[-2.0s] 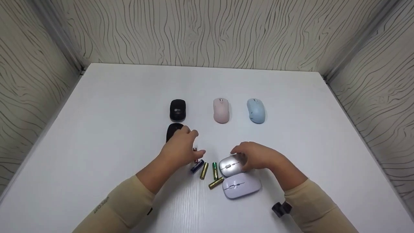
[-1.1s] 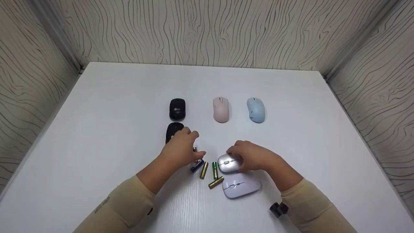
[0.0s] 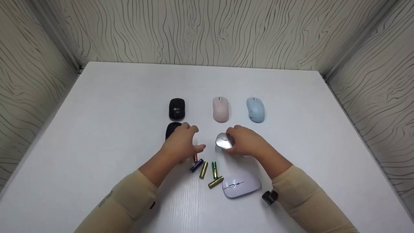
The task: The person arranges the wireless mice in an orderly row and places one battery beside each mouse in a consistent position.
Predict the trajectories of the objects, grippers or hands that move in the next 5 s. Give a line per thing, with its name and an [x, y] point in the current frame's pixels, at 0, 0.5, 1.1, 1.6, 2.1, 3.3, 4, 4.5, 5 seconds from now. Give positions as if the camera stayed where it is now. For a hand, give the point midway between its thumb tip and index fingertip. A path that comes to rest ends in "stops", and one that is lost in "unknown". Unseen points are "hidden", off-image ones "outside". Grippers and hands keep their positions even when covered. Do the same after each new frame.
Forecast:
silver wireless mouse: [227, 142] [223, 132] [227, 141] stops
left hand: [207, 144] [215, 137] [216, 137] [216, 139] [217, 140] [215, 142] [214, 149] [215, 153] [216, 154]
right hand: [231, 149] [227, 137] [226, 138] [226, 137] [225, 136] [234, 151] [240, 185] [243, 192] [243, 192]

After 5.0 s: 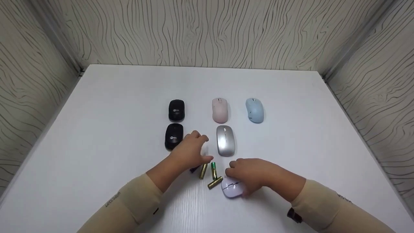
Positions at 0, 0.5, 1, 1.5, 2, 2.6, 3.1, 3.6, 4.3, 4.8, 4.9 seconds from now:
lavender wireless mouse: [235, 187] [235, 179] [241, 158] [251, 138] [258, 128] [264, 139] stops
left hand: [215, 154] [215, 152] [219, 146] [227, 138] [235, 130] [238, 133] [239, 135] [238, 135] [226, 133] [214, 137] [213, 138]
right hand: [242, 192] [242, 184] [246, 166] [255, 147] [262, 135] [265, 139] [265, 142] [265, 141] [257, 132] [241, 135] [239, 136]

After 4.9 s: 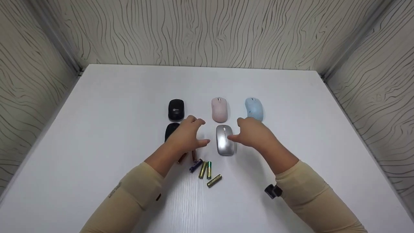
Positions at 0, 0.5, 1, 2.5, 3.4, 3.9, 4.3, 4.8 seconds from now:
gold AA battery: [214, 181] [214, 181] [214, 181] [217, 167] [219, 168] [221, 168] [222, 168] [228, 149]
left hand: [212, 137] [209, 144] [209, 145] [209, 147] [209, 148] [209, 149] [209, 148] [215, 142]
right hand: [238, 136] [228, 148] [219, 171] [227, 176] [225, 174] [225, 173] [228, 173] [233, 159]

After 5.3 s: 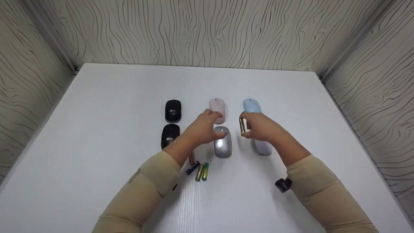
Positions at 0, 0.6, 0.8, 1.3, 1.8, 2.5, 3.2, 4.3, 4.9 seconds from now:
gold AA battery: [243, 126] [263, 107] [265, 105] [263, 110] stops
left hand: [230, 130] [245, 113] [246, 112] [249, 118] [249, 119] [248, 119] [241, 117] [229, 131] [226, 143]
right hand: [245, 134] [266, 115] [269, 113] [267, 117] [265, 118] [266, 117] [268, 115] [237, 133] [231, 145]

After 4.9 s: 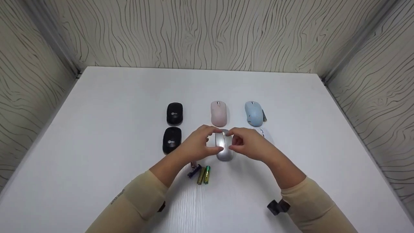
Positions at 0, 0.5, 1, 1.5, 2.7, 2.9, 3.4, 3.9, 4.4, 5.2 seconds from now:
green and gold AA battery: [207, 175] [207, 175] [207, 175] [206, 175] [212, 166] [213, 164] [221, 147] [230, 128] [231, 113] [229, 113]
left hand: [228, 146] [220, 152] [215, 153] [214, 155] [212, 153] [213, 152] [216, 147] [218, 135] [221, 121] [220, 117]
right hand: [232, 148] [223, 161] [214, 177] [212, 181] [216, 175] [218, 172] [226, 155] [234, 136] [235, 120] [234, 119]

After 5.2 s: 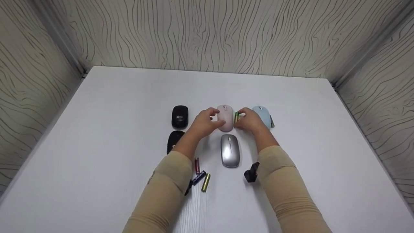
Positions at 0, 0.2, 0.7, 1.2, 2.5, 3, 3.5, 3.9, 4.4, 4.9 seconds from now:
left hand: [227, 122] [227, 122] [227, 123] [226, 123] [215, 132] [216, 148] [212, 154] stops
right hand: [240, 124] [240, 125] [240, 125] [241, 125] [231, 135] [226, 148] [220, 164] [215, 178] [210, 189] [212, 187]

